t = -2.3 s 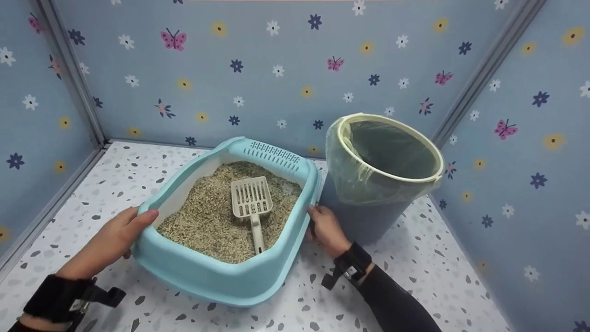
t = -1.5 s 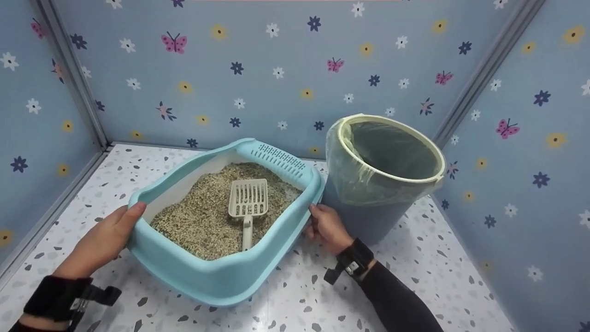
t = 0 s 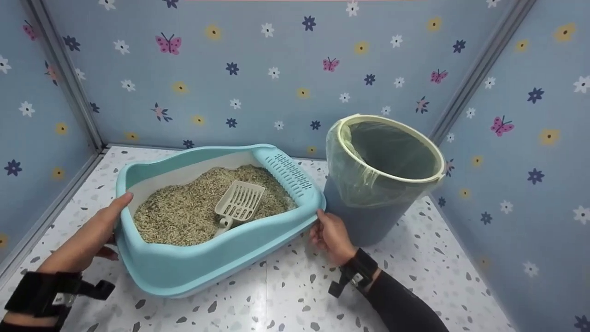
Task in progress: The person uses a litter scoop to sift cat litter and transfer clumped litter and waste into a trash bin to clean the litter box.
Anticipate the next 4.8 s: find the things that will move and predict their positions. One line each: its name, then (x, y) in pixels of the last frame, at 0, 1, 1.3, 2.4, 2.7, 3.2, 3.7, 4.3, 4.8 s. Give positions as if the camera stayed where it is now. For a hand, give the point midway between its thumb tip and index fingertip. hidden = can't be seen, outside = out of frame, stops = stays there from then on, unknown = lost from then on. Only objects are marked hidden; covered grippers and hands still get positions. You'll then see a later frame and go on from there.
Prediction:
left hand: (131, 202) (134, 212) (129, 202) (126, 198) (122, 213) (122, 202) (123, 199) (131, 207) (127, 195)
right hand: (308, 212) (314, 214) (313, 223) (311, 219) (309, 211) (307, 222) (305, 220) (306, 212) (305, 221)

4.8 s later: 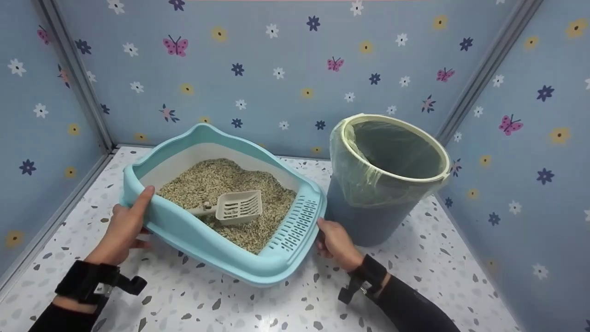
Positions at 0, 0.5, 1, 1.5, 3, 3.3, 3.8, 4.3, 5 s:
light blue litter box: (225, 202) (225, 203) (227, 203) (230, 203) (235, 206) stops
left hand: (136, 193) (141, 192) (150, 195) (155, 187) (169, 185) (168, 189) (175, 194) stops
right hand: (309, 219) (310, 211) (316, 210) (313, 221) (307, 222) (304, 216) stops

